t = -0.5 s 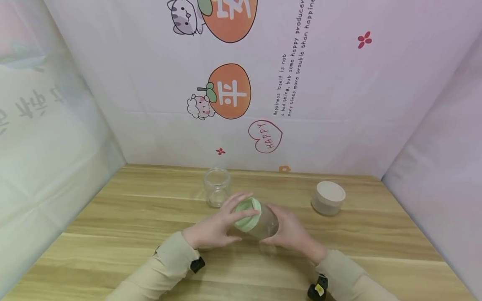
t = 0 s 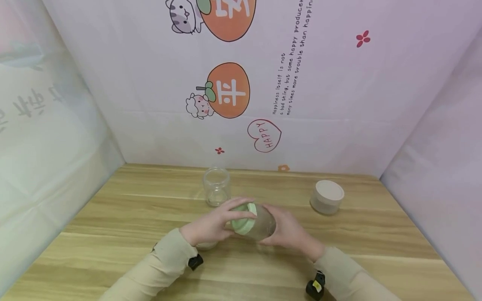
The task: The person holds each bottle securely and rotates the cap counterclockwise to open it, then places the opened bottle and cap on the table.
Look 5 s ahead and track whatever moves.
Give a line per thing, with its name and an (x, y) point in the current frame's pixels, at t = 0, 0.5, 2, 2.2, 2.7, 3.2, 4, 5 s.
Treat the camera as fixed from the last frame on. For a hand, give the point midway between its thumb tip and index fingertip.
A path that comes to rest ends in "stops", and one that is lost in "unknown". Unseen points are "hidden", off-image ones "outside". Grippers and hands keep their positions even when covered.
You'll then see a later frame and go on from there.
left hand: (251, 227) (251, 230) (254, 214) (254, 212) (254, 218) (254, 226) (253, 224) (254, 216)

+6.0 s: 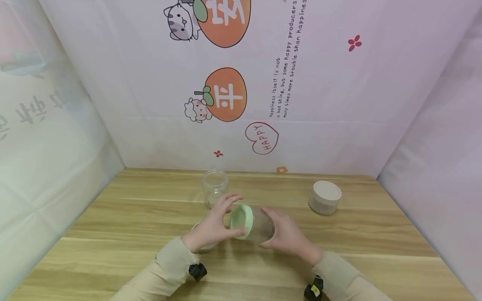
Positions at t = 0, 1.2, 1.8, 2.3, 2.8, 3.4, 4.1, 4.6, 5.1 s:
left hand: (251, 215) (251, 230) (251, 224) (251, 221) (249, 217) (249, 213) (251, 232) (251, 231) (248, 221)

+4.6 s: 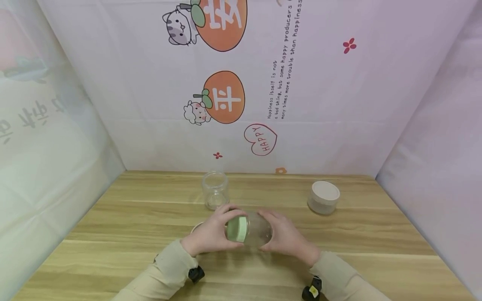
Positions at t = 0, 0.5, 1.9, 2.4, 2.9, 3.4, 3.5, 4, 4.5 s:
tall clear jar: (255, 229) (258, 228) (286, 217) (300, 213) (308, 209) (305, 210) (304, 210) stops
green lid: (238, 227) (236, 227) (248, 228) (265, 235) (274, 239) (271, 240) (269, 239) (265, 239) (265, 241)
left hand: (250, 231) (247, 221) (258, 224) (273, 230) (281, 235) (277, 236) (275, 234) (269, 233) (270, 236)
right hand: (263, 230) (266, 229) (292, 222) (307, 218) (315, 214) (312, 214) (311, 215) stops

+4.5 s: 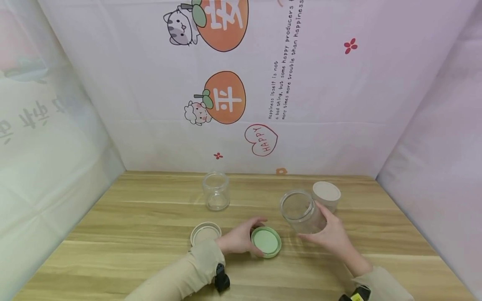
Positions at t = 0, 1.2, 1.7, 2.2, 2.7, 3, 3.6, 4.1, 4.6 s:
tall clear jar: (303, 213) (289, 201) (281, 195) (275, 193) (267, 192) (263, 190) (258, 190) stops
left hand: (271, 237) (260, 222) (250, 222) (245, 222) (246, 223) (246, 222) (251, 222) (257, 222) (264, 220)
right hand: (310, 218) (296, 205) (287, 197) (279, 194) (272, 192) (267, 192) (264, 189) (277, 188) (290, 204)

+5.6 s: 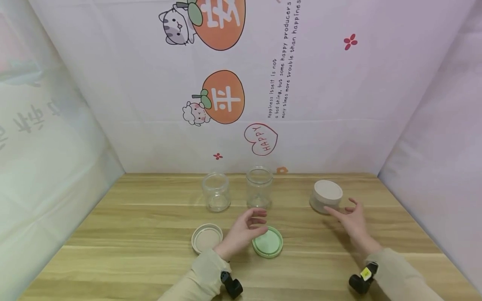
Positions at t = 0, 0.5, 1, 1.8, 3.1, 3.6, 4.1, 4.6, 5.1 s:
short clear jar: (325, 202) (325, 202) (324, 203) (311, 212) (299, 223) (287, 232) (285, 236) (283, 236) (281, 234)
beige lid: (328, 191) (329, 192) (326, 193) (310, 203) (287, 220) (274, 231) (271, 235) (269, 233) (266, 232)
left hand: (271, 219) (277, 216) (284, 212) (285, 211) (285, 218) (286, 231) (284, 238) (279, 237) (275, 232)
right hand: (344, 202) (334, 197) (328, 196) (316, 207) (297, 224) (284, 231) (281, 237) (279, 235) (276, 233)

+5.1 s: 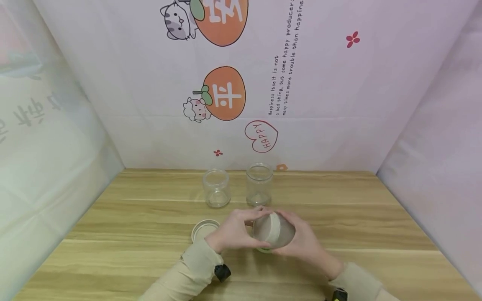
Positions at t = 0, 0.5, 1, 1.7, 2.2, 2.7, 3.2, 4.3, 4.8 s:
left hand: (275, 229) (275, 219) (273, 219) (269, 237) (270, 235) (272, 229) (272, 228) (273, 245) (269, 244)

